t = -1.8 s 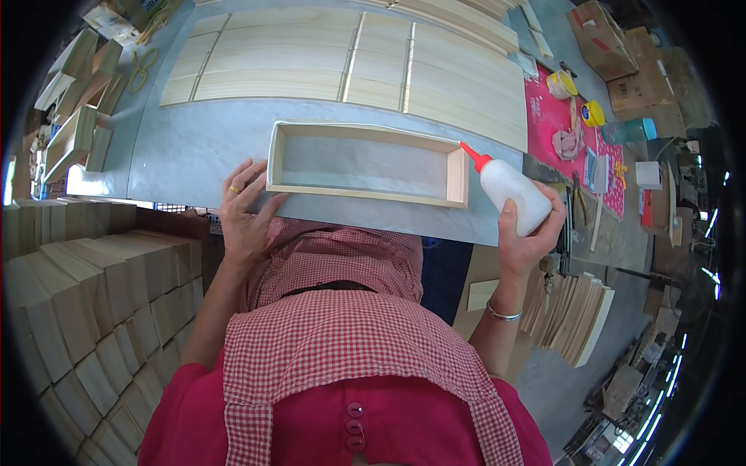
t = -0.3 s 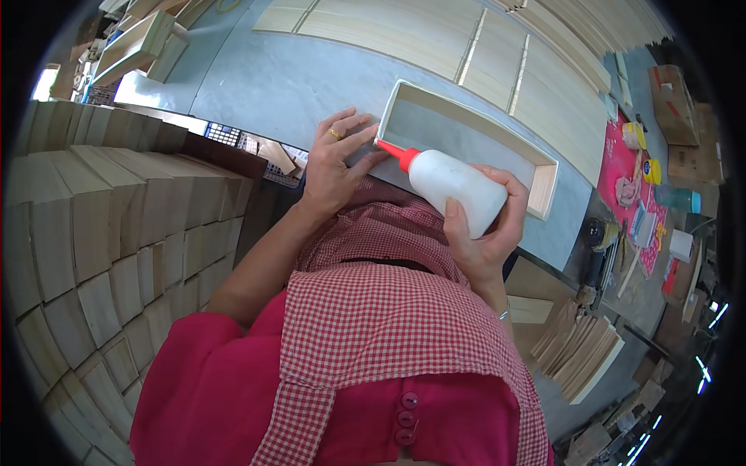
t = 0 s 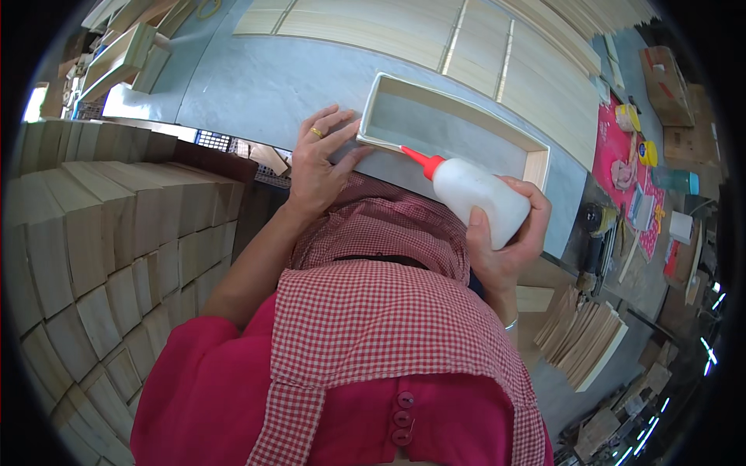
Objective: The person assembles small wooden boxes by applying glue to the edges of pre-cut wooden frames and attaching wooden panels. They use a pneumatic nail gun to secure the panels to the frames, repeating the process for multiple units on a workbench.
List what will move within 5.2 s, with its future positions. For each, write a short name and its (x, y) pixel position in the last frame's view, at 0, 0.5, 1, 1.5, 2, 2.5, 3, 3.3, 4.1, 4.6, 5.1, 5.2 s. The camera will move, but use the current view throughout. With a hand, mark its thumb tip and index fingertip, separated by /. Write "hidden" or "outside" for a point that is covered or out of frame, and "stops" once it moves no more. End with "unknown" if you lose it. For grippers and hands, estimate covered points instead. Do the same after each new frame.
rectangular wooden box frame: (455, 130) (454, 138) (456, 138) (473, 130) (527, 115) (537, 111) (532, 116) (518, 121) (500, 117) (496, 116) (427, 127) (432, 131)
white glue bottle with red nozzle: (476, 196) (536, 240) (568, 266) (595, 235) (569, 203) (562, 197) (585, 218) (628, 181) (610, 136) stops
left hand: (363, 150)/(362, 122) (357, 149)/(358, 123) (352, 148)/(354, 123) (373, 140)/(386, 51) (519, 142)/(621, 42) (468, 114)/(603, 44) (452, 118)/(566, 31) (385, 113)/(439, 6) (449, 159)/(534, 21) (427, 156)/(486, 10) (305, 132)/(316, 63) (303, 126)/(315, 64)
right hand: (471, 210)/(514, 182) (533, 252)/(570, 237) (565, 273)/(597, 269) (601, 247)/(625, 239) (558, 211)/(593, 199) (551, 205)/(584, 188) (577, 226)/(608, 211) (620, 190)/(639, 199) (532, 186)/(514, 156) (563, 191)/(551, 159) (619, 179)/(626, 171) (620, 172)/(632, 166)

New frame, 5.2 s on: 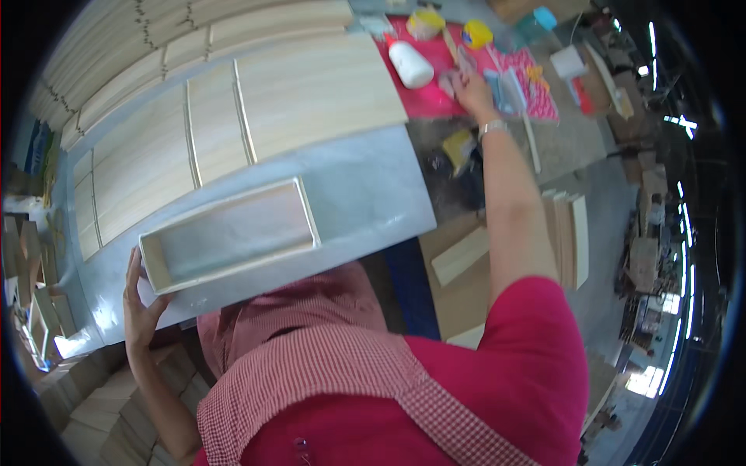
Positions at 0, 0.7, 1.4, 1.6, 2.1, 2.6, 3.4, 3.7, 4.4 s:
thin rectangular wooden panel: (460, 256) (460, 256) (483, 259) (482, 285) (300, 212) (201, 257) (211, 236) (214, 235) (226, 219)
left hand: (166, 297)/(137, 248) (134, 290)/(120, 269) (129, 299)/(114, 281) (114, 292)/(100, 277) (176, 262)/(220, 238) (144, 293)/(156, 265) (168, 278)/(160, 269) (161, 280)/(154, 272) (161, 283)/(155, 277)
right hand: (452, 76)/(461, 60) (522, 263)/(523, 267) (463, 265)/(468, 267) (458, 296)/(461, 296) (404, 240)/(372, 217) (309, 255)/(261, 191) (306, 243)/(268, 184) (306, 238)/(268, 181) (335, 223)/(338, 205)

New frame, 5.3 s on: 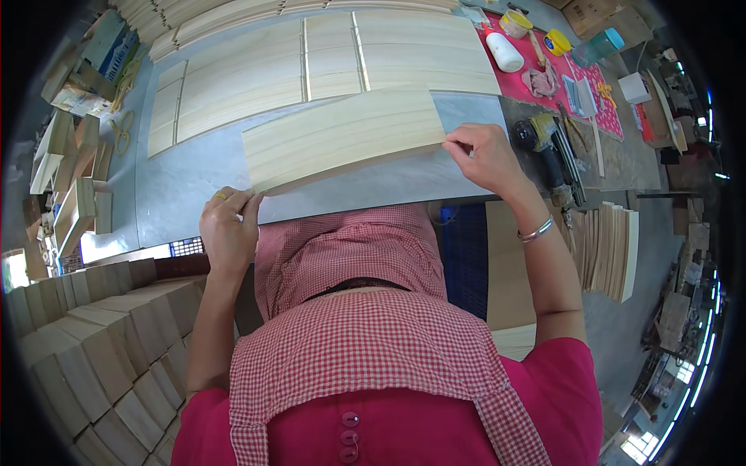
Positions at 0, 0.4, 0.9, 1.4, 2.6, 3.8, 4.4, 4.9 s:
rectangular wooden box frame: (347, 151) (348, 151) (345, 147) (347, 147) (353, 146) (377, 150) (367, 152) (367, 149)
thin rectangular wooden panel: (345, 134) (345, 133) (341, 133) (341, 134) (346, 135) (364, 142) (357, 143) (354, 140)
yellow pneumatic nail gun: (545, 149) (545, 149) (545, 149) (544, 142) (503, 139) (486, 153) (450, 180) (393, 194)
left hand: (256, 196)/(253, 194) (283, 173)/(260, 152) (407, 148)/(389, 116) (407, 143)/(387, 115) (416, 142)/(399, 112) (333, 182)/(319, 149) (322, 199)/(305, 160) (319, 200)/(301, 162)
right hand: (447, 144)/(449, 141) (451, 145)/(454, 144) (449, 142)/(451, 141) (532, 154)/(558, 134) (494, 156)/(513, 162) (480, 180)/(488, 155) (438, 216)/(447, 186) (385, 233)/(394, 204)

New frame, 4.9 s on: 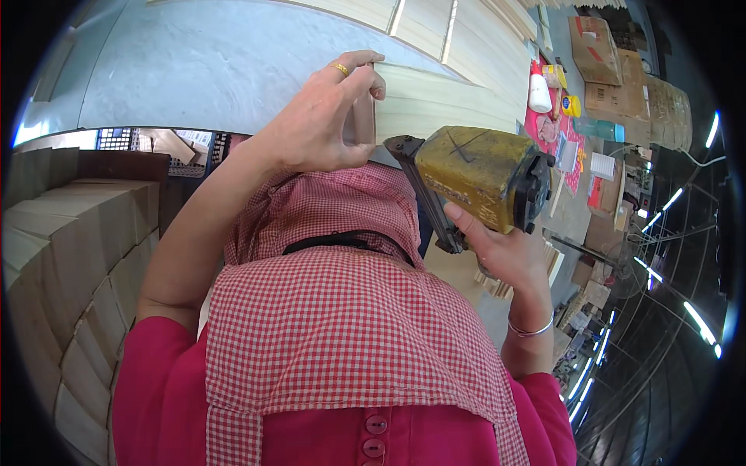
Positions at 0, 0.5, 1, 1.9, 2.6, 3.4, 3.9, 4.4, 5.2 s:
rectangular wooden box frame: (431, 116) (386, 133) (382, 113) (313, 76) (309, 73) (311, 77) (332, 71) (371, 93) (383, 98)
thin rectangular wooden panel: (443, 107) (396, 122) (395, 102) (321, 50) (313, 48) (315, 52) (337, 51) (372, 86) (386, 90)
yellow pneumatic nail gun: (472, 181) (487, 190) (532, 158) (496, 172) (497, 155) (514, 116) (529, 135) (550, 152) (544, 157)
left hand: (361, 141)/(371, 94) (315, 200)/(308, 113) (381, 185)/(381, 142) (202, 28)/(192, 26) (203, 31)/(185, 32) (212, 33)/(183, 31) (271, 46)/outside (405, 110)/(413, 54) (342, 125)/(367, 57)
right hand: (449, 211)/(458, 186) (462, 224)/(474, 185) (506, 174)/(520, 149) (472, 184)/(481, 164) (472, 169)/(477, 149) (495, 140)/(497, 111) (504, 153)/(512, 123) (525, 164)/(535, 145) (519, 171)/(528, 151)

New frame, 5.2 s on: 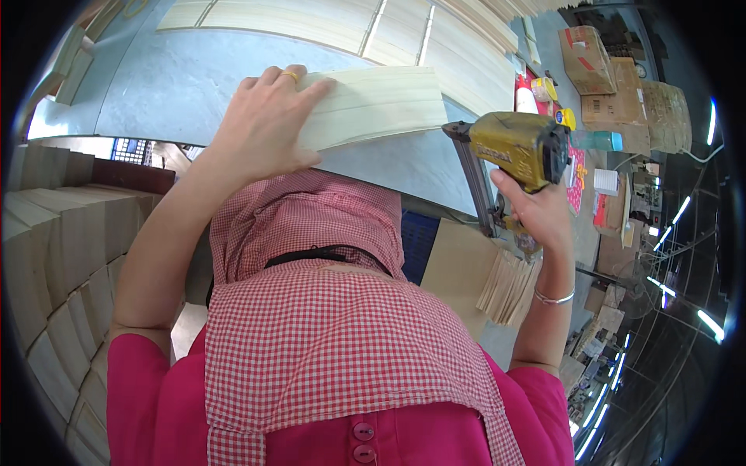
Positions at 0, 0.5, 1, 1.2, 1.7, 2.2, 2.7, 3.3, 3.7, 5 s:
rectangular wooden box frame: (350, 116) (359, 120) (358, 123) (344, 127) (337, 129) (332, 123) (326, 126) (291, 97) (242, 78) hidden
thin rectangular wooden panel: (352, 108) (362, 113) (359, 116) (349, 118) (344, 118) (339, 111) (325, 98) (284, 78) (246, 81) hidden
yellow pneumatic nail gun: (509, 155) (474, 157) (472, 160) (447, 173) (362, 194) (341, 175) (303, 135) (557, 155) (517, 174) hidden
left hand: (314, 144)/(332, 79) (334, 152)/(353, 96) (330, 170)/(341, 80) (295, 195)/(287, 105) (294, 182)/(292, 114) (298, 182)/(269, 92) (303, 181)/(259, 90) (196, 154)/(216, 141) (191, 184)/(203, 198) unknown
right hand: (493, 177)/(503, 157) (461, 184)/(469, 160) (459, 184)/(469, 159) (438, 207)/(451, 180) (376, 234)/(385, 203) (369, 219)/(381, 184) (347, 181)/(358, 140) (530, 169)/(546, 158) (515, 189)/(534, 182) (72, 121)/(75, 119)

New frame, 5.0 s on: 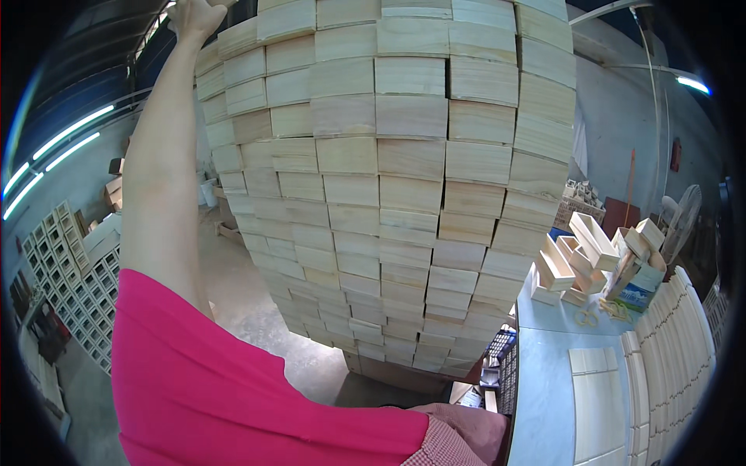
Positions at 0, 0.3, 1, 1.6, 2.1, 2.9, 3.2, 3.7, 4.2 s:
grooved foldable wooden strip: (586, 449) (586, 449) outside (585, 458) (597, 461) (566, 454) (566, 454) (568, 460) (565, 463)
left hand: (208, 7)/outside (225, 0)/outside (566, 274)/(584, 241) (571, 344)/(582, 348) (563, 401)/(576, 405) (563, 425)/(573, 419) (563, 428)/(572, 420) (524, 422)/(572, 405) (529, 424)/(573, 406)
right hand: (531, 296)/(531, 298) outside unknown

